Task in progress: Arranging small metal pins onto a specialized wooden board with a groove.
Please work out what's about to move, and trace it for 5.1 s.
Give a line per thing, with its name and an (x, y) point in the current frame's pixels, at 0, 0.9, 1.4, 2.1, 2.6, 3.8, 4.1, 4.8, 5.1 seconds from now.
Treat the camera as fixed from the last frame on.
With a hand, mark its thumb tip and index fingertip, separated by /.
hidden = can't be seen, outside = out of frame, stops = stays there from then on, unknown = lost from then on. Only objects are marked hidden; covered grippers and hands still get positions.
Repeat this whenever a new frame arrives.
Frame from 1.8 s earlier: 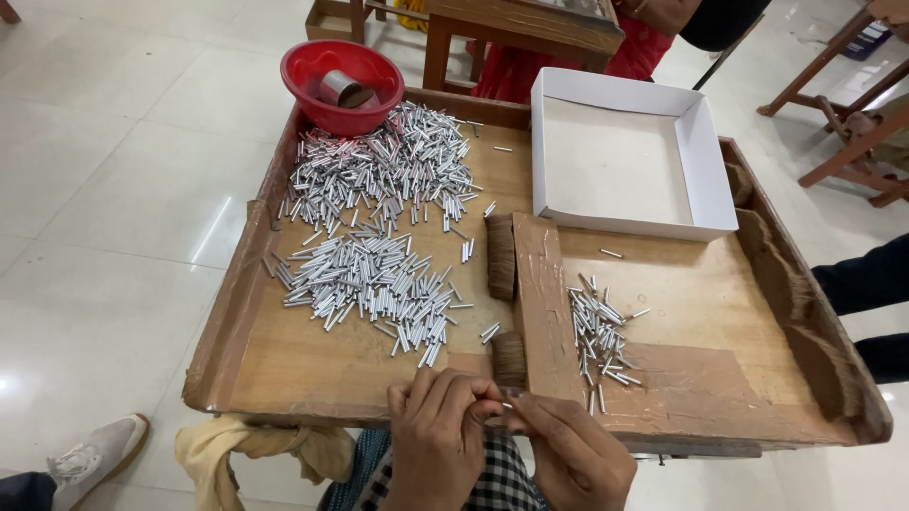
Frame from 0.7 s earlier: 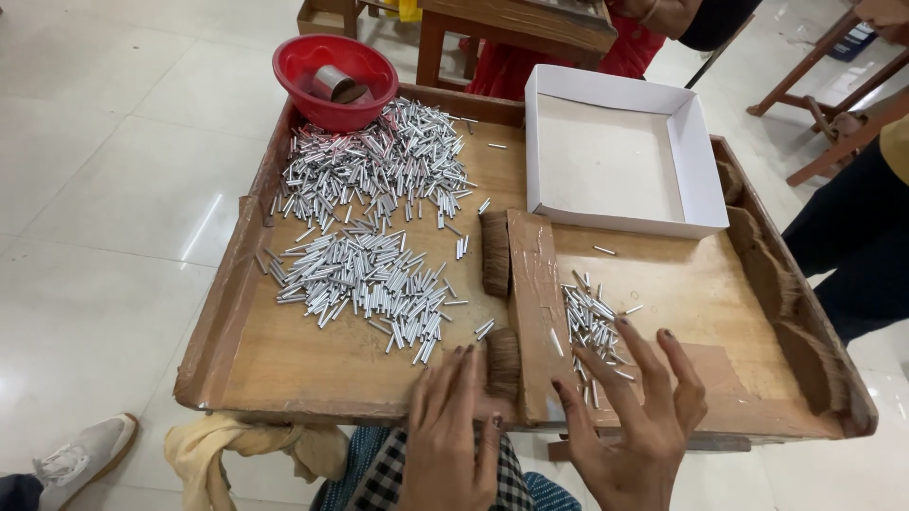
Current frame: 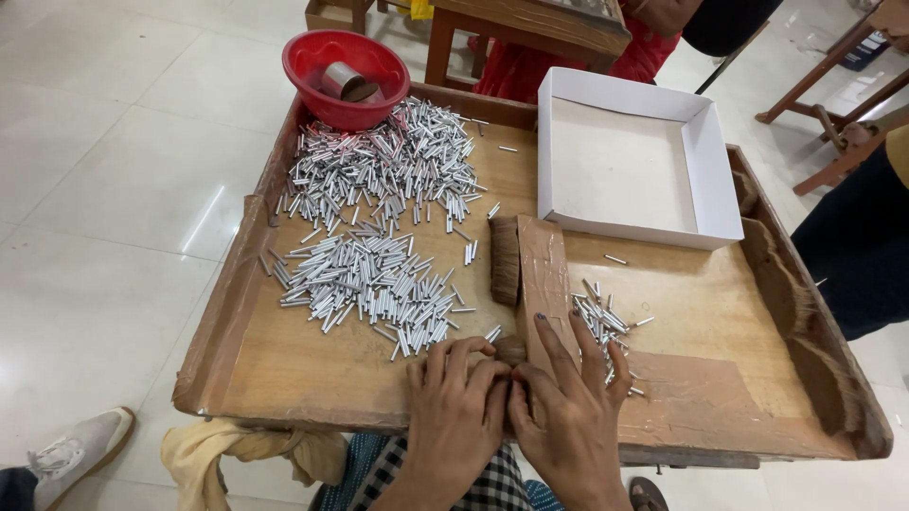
small silver metal tube: hidden hidden hidden (525, 407) (522, 414) (513, 426) (513, 443) hidden hidden
left hand: (506, 385)/(500, 371) (518, 401)/(525, 406) (468, 375)/(455, 366) (514, 404)/(512, 401) (509, 407)/(504, 407) (505, 415)/(498, 419) (495, 428)/(495, 438) (499, 410)/(503, 374) (509, 401)/(504, 382)
right hand: (519, 391)/(522, 371) (560, 405)/(554, 397) (558, 411)/(547, 401) (549, 411)/(546, 402) (549, 413)/(546, 407) (535, 426)/(534, 418) (535, 436)/(532, 431) (519, 403)/(523, 388) (519, 401)/(526, 385)

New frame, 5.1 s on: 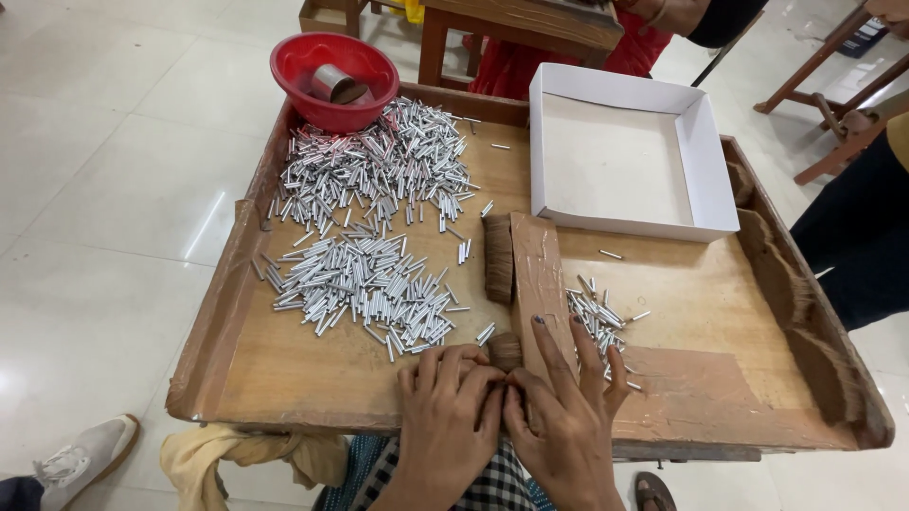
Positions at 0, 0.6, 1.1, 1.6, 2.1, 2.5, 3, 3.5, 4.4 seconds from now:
small silver metal tube: hidden hidden hidden (435, 358) (516, 417) (512, 415) (443, 359) (440, 359) (514, 422)
left hand: (500, 394)/(495, 376) (510, 402)/(505, 399) (512, 420)/(506, 418) (424, 354)/(420, 351) (502, 411)/(498, 411) (499, 403)/(492, 407) (434, 364)/(430, 349) (503, 421)/(503, 419) (503, 408)/(496, 420)
right hand: (510, 395)/(517, 378) (526, 423)/(538, 382) (530, 424)/(531, 408) (537, 412)/(532, 402) (540, 413)/(542, 407) (545, 415)/(536, 408) (541, 405)/(538, 399) (533, 423)/(529, 406) (535, 417)/(534, 410)

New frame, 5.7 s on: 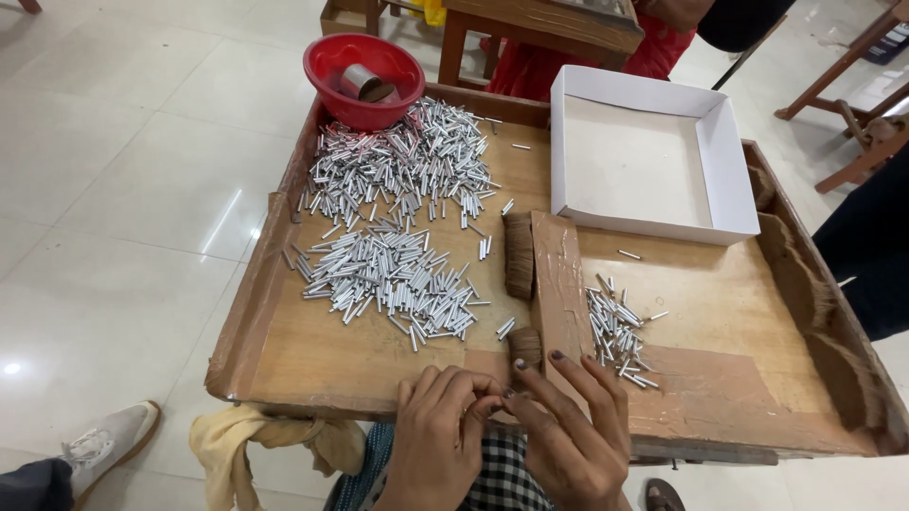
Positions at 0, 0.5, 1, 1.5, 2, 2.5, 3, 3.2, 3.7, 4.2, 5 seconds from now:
small silver metal tube: (503, 399) (450, 371) (515, 432) (590, 331) stops
small silver metal tube: hidden hidden hidden hidden hidden hidden hidden hidden (512, 389) (531, 416) (517, 406)
left hand: (492, 397)/(489, 395) (433, 373)/(435, 366) (499, 420)/(503, 421) (513, 416)/(501, 354) (526, 389)/(521, 375) (540, 398)/(535, 393) (525, 409)/(521, 409) (497, 384)/(491, 382) (505, 386)/(497, 385) (514, 404)/(512, 413) (510, 396)/(501, 397)
right hand: (523, 393)/(515, 393) (479, 390)/(481, 350) (542, 437)/(532, 425) (531, 396)/(535, 383) (542, 393)/(546, 381) (548, 421)/(573, 370) (545, 416)/(545, 395) (558, 412)/(550, 398) (542, 412)/(545, 400) (557, 423)/(555, 410) (540, 418)/(533, 396)

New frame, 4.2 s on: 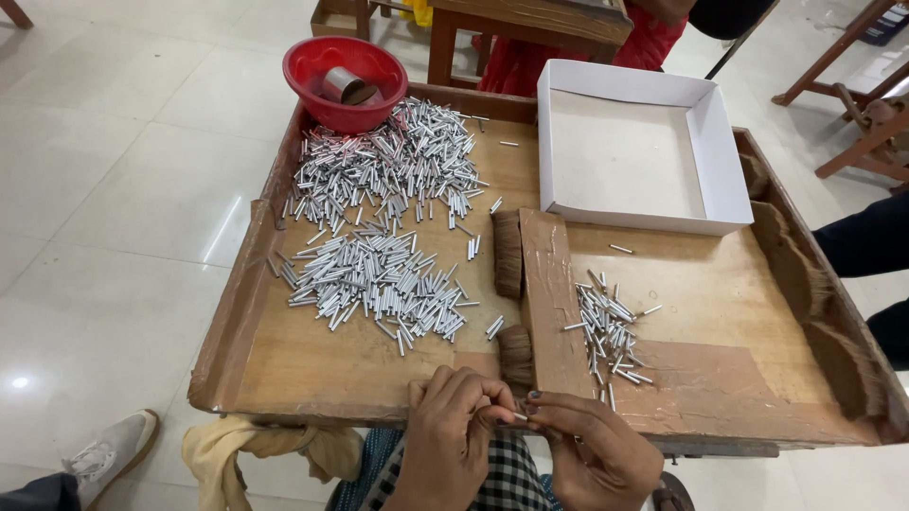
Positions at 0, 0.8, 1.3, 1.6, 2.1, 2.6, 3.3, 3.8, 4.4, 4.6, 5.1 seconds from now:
small silver metal tube: (518, 416) (502, 406) (508, 409) (513, 419) (520, 446) (572, 297) stops
left hand: (502, 404)/(500, 414) (496, 396)/(487, 398) (492, 407)/(494, 406) (494, 410)/(498, 411) (505, 436)/(505, 434) (503, 421)/(486, 360) (518, 388)/(522, 386) (521, 400)/(529, 405) (459, 342)/(450, 329) (446, 333)/(436, 327) (514, 401)/(512, 403)
right hand: (546, 422)/(543, 409) (529, 417)/(519, 395) (521, 422)/(521, 413) (527, 418)/(534, 402) (542, 452)/(537, 448) (522, 395)/(526, 382) (548, 403)/(556, 394) (563, 408)/(558, 398) (557, 403)/(549, 398) (553, 400)/(549, 394) (549, 410)/(553, 401)

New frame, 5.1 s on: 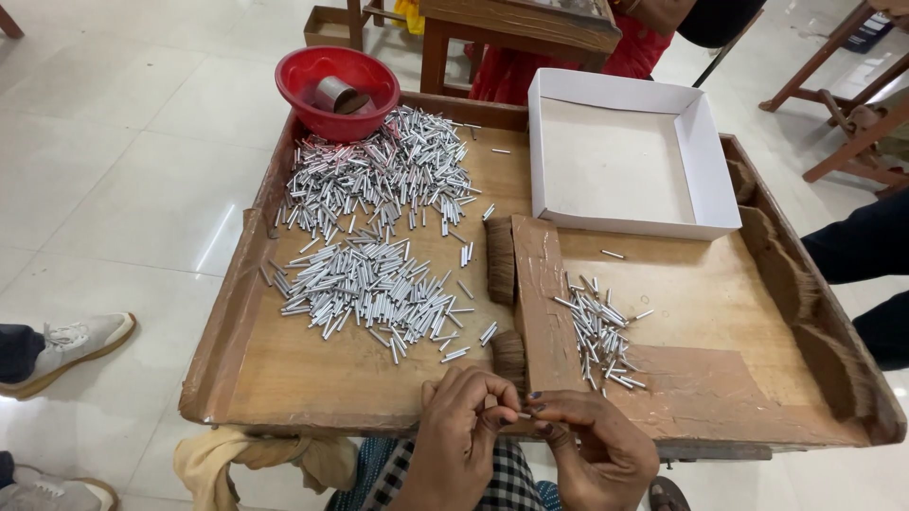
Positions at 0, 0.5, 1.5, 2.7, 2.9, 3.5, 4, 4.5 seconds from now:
small silver metal tube: (523, 414) (512, 413) (506, 442) hidden hidden hidden hidden hidden
small silver metal tube: (456, 353) (456, 353) (456, 353) (456, 353) (456, 353) (456, 353) (457, 352) (527, 409)
left hand: (509, 407)/(507, 409) (500, 398)/(492, 401) (487, 430)/(485, 435) (500, 383)/(498, 361) (523, 403)/(516, 398) (518, 416)/(515, 417) (450, 357)/(446, 351) (513, 403)/(507, 405)
right hand: (544, 416)/(548, 407) (546, 418)/(537, 405) (533, 446)/(532, 434) (541, 410)/(544, 401) (539, 410)/(546, 399) (551, 416)/(545, 406) (558, 409)/(548, 404) (543, 412)/(547, 403)

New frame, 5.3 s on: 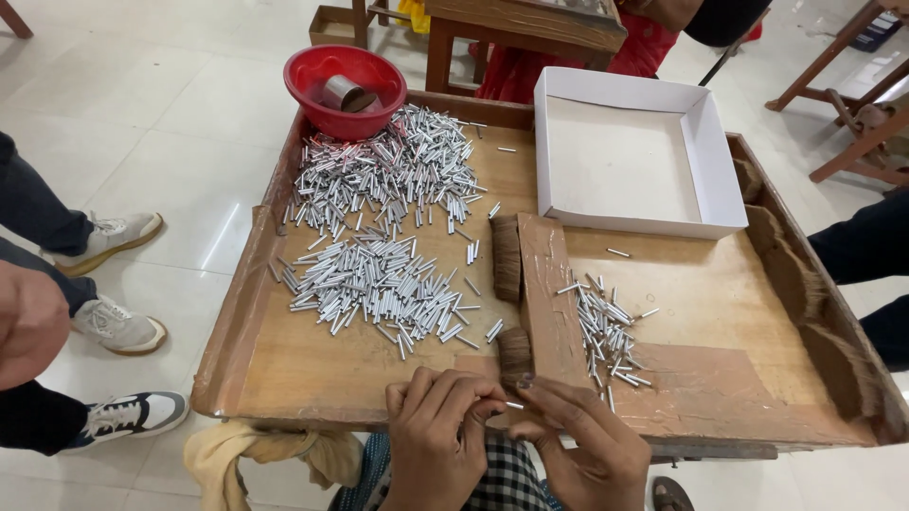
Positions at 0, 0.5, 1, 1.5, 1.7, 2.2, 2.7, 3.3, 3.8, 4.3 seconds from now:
small silver metal tube: (514, 406) (508, 406) (517, 435) hidden hidden hidden hidden hidden hidden hidden
small silver metal tube: hidden hidden hidden hidden hidden hidden hidden hidden (462, 352) (515, 414)
left hand: (491, 398)/(492, 397) (489, 394)/(487, 397) (499, 421)/(495, 413) (496, 451)/(464, 382) (501, 457)/(468, 385) (504, 385)/(502, 366) (525, 399)/(518, 393) (509, 412)/(503, 414) (456, 350)/(453, 341) (510, 405)/(498, 409)
right hand: (520, 420)/(529, 385) (528, 413)/(537, 384) (552, 436)/(547, 423) (501, 397)/(509, 371) (496, 394)/(502, 372) (518, 386)/(528, 366) (542, 407)/(553, 398) (546, 410)/(537, 403) (561, 396)/(550, 398) (535, 416)/(537, 406)

